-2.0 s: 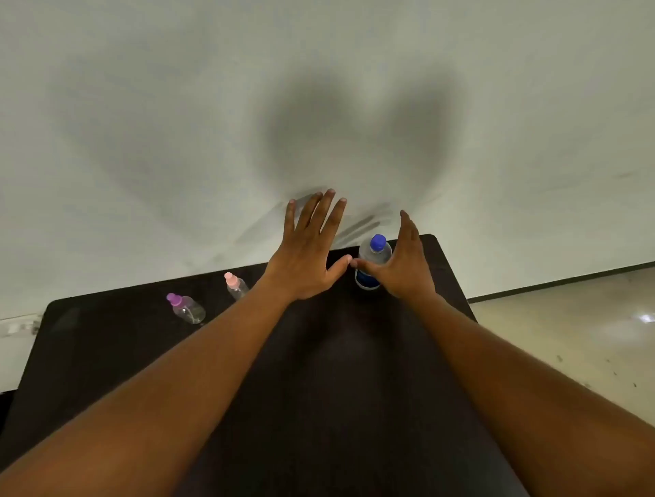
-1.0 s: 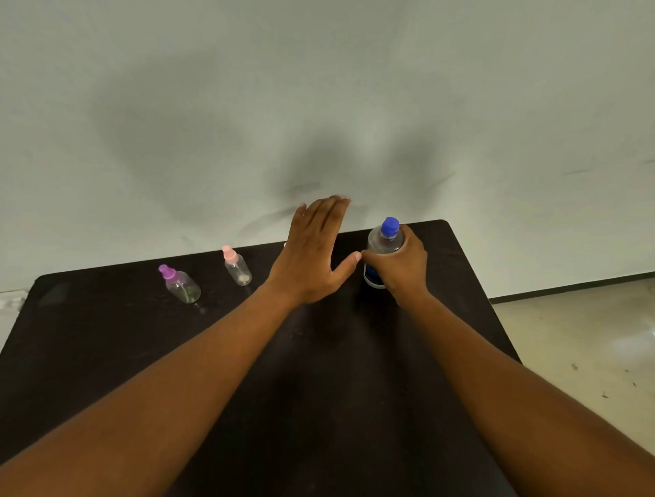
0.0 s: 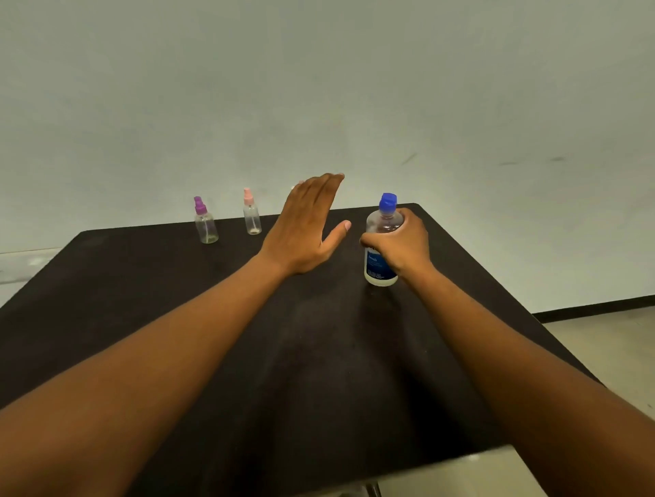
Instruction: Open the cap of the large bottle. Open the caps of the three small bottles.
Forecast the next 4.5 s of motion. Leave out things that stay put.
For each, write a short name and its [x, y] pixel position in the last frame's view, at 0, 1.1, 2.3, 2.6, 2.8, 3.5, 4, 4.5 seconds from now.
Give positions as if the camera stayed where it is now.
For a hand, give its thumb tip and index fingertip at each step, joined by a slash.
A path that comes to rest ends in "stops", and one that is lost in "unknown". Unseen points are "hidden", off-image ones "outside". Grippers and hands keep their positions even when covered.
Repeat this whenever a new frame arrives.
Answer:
large clear bottle with blue label: [383, 247] [409, 268] [420, 258] [419, 258] [426, 257] [437, 263] [487, 257] [484, 255]
blue screw cap: [388, 202] [413, 214] [425, 192] [428, 189] [435, 192] [430, 162] [441, 234] [436, 266]
left hand: [347, 222]/[337, 178] [425, 204]/[414, 201] [419, 193]/[429, 177] [439, 196]/[425, 182] [430, 190]/[440, 166] [438, 174]/[435, 157] [441, 244]/[445, 225] [436, 273]/[441, 255]
right hand: [362, 239]/[382, 220] [377, 253]/[400, 221] [388, 242]/[411, 218] [389, 242]/[409, 216] [393, 242]/[412, 217] [408, 247]/[430, 223] [461, 247]/[481, 228] [462, 245]/[480, 227]

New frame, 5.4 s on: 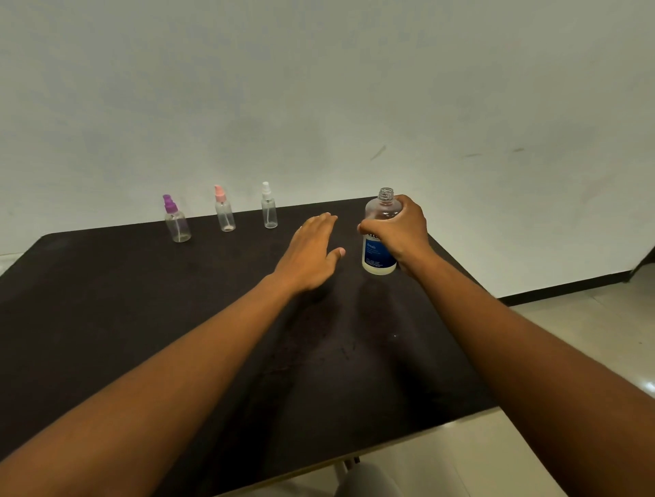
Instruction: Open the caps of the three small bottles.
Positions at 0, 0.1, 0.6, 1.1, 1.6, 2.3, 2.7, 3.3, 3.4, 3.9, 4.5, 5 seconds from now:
small clear bottle: [269, 213] [269, 213] [269, 213] [269, 213] [269, 213] [269, 213] [269, 213] [267, 209] [265, 210] [267, 210] [261, 225] [264, 233]
white spray cap with tube: [266, 189] [266, 189] [266, 189] [266, 189] [266, 189] [266, 189] [266, 189] [265, 191] [262, 192] [264, 189] [255, 195] [255, 199]
left hand: [343, 248]/[332, 213] [343, 246]/[332, 211] [339, 249]/[326, 220] [334, 249]/[319, 218] [288, 247]/[269, 205] [246, 233]/[217, 185] [252, 203]/[226, 172] [244, 187]/[225, 167] [243, 187]/[226, 168] [236, 183]/[222, 163] [248, 195]/[255, 175] [270, 203]/[256, 194]
right hand: [360, 225]/[377, 208] [356, 223]/[373, 207] [355, 225]/[372, 209] [351, 226]/[378, 203] [329, 214]/[357, 157] [256, 236]/[279, 183] [246, 221]/[278, 184] [249, 210]/[262, 205] [251, 209]/[260, 206] [249, 209]/[255, 207] [238, 231]/[237, 218] [243, 240]/[240, 227]

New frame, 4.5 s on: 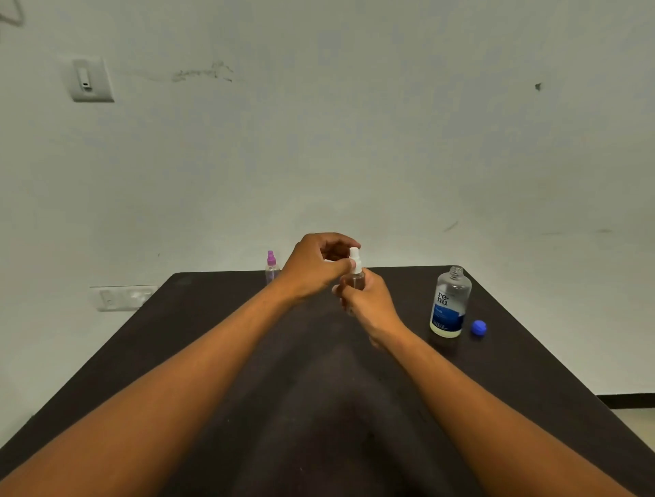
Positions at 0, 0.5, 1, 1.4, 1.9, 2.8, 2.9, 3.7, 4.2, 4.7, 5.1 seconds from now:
small clear bottle: [354, 284] [359, 291] [357, 295] [359, 297] [358, 299] [361, 309] [363, 308] [379, 313] stops
white spray cap with tube: [355, 260] [359, 264] [357, 266] [359, 273] [359, 275] [328, 236] [327, 247] [343, 303] [354, 317] stops
left hand: [352, 260]/[358, 245] [371, 268]/[359, 260] [373, 273]/[362, 261] [357, 275]/[365, 258] [353, 277]/[368, 262] [332, 232]/[320, 228] [331, 242]/[321, 238] [348, 295]/[342, 294] [360, 309]/[354, 308] [364, 315]/[356, 315] [361, 305]/[351, 314]
right hand: [336, 287]/[337, 277] [342, 295]/[342, 285] [338, 298]/[341, 290] [339, 300]/[343, 295] [338, 302]/[343, 296] [346, 306]/[347, 301] [348, 304]/[352, 297] [367, 312]/[374, 301] [365, 318]/[374, 303] [372, 328]/[388, 297] [372, 326]/[392, 291]

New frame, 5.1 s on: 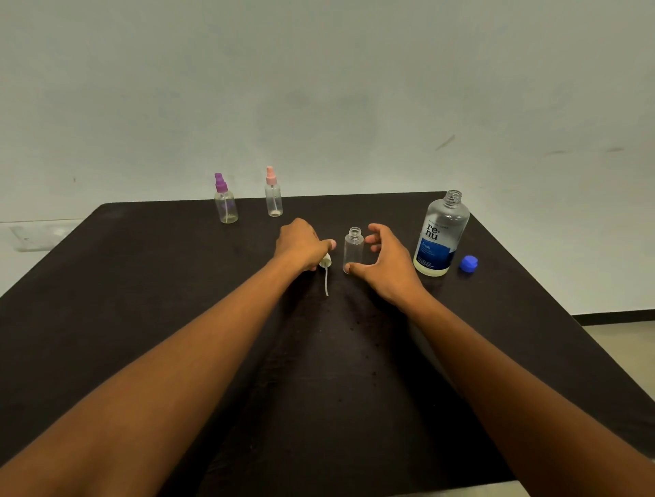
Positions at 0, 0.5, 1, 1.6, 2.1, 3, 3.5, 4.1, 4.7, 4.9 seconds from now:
white spray cap with tube: [325, 260] [307, 269] stops
small clear bottle: [273, 200] [273, 200] [273, 200] [273, 200] [272, 196] [267, 201] [270, 240] [283, 250] [277, 254] [278, 256]
pink spray cap with tube: [270, 176] [270, 176] [270, 176] [270, 176] [271, 177] [263, 178] [265, 210] [280, 218] [271, 226] [272, 226]
left hand: [333, 241]/[321, 251] [312, 236]/[310, 243] [276, 231]/[271, 220] [239, 221]/[226, 185] [240, 221]/[222, 178] [229, 205]/[207, 160] [252, 205]/[269, 187] [290, 207]/[284, 189] [279, 209]/[275, 202] [271, 222]/[281, 208]
right hand: [345, 266]/[371, 224] [342, 245]/[381, 200] [308, 210]/[347, 160] [256, 202]/[286, 173] [255, 198]/[282, 183] [255, 206]/[259, 198] [255, 251]/[255, 242] [268, 260]/[269, 246] [261, 267]/[264, 254] [261, 270]/[264, 258]

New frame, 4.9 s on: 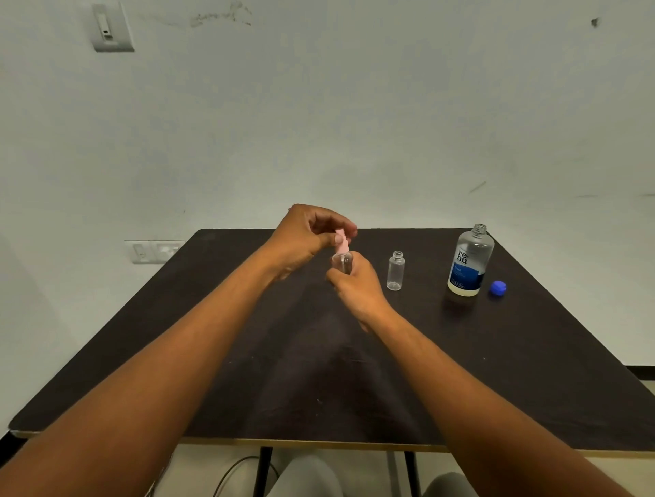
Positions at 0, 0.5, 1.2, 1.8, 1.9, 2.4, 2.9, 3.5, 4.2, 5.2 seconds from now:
pink spray cap with tube: [341, 242] [340, 246] [301, 202] [308, 251] [310, 257] [315, 270] [319, 273] [317, 271] [299, 274] [299, 274]
left hand: [341, 239]/[347, 230] [338, 247]/[346, 234] [303, 192]/[293, 194] [314, 245]/[308, 247] [316, 250]/[310, 251] [323, 264]/[317, 265] [329, 266]/[316, 265] [327, 257]/[313, 264] [291, 254]/[279, 244] [256, 260]/[244, 227]
right hand: [330, 274]/[332, 266] [331, 277]/[333, 268] [334, 259]/[335, 251] [330, 259]/[338, 246] [330, 264]/[339, 251] [329, 273]/[339, 256] [332, 275]/[349, 242] [331, 274]/[351, 241] [315, 258]/[341, 223] [270, 242]/[289, 223]

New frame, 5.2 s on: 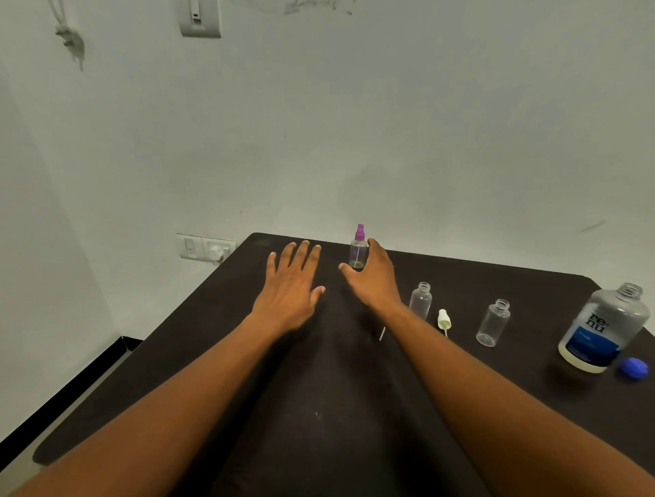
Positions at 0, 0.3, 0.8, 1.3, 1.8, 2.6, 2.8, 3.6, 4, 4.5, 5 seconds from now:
small clear bottle: [357, 254] [357, 254] [353, 250] [355, 262] [390, 316] [396, 328] [390, 330] [394, 314] [389, 315] [375, 308] [364, 291]
purple spray cap with tube: [360, 233] [360, 233] [356, 234] [355, 239] [391, 286] [404, 303] [397, 306] [402, 287] [377, 232] [330, 233] [327, 269]
left hand: [323, 283]/[314, 242] [323, 275]/[316, 240] [324, 274]/[317, 242] [330, 267]/[317, 237] [383, 289]/[387, 267] [401, 302]/[415, 283] [415, 304]/[401, 291] [403, 293]/[417, 270] [390, 235]/[368, 222] [336, 229]/[325, 228] [333, 268]/[327, 267]
right hand: [341, 264]/[363, 243] [337, 255]/[370, 239] [344, 255]/[356, 247] [340, 269]/[348, 256] [368, 327]/[378, 318] [372, 338]/[383, 329] [370, 341]/[377, 328] [373, 325]/[383, 312] [369, 328]/[378, 317] [356, 316]/[365, 305] [348, 297]/[361, 285]

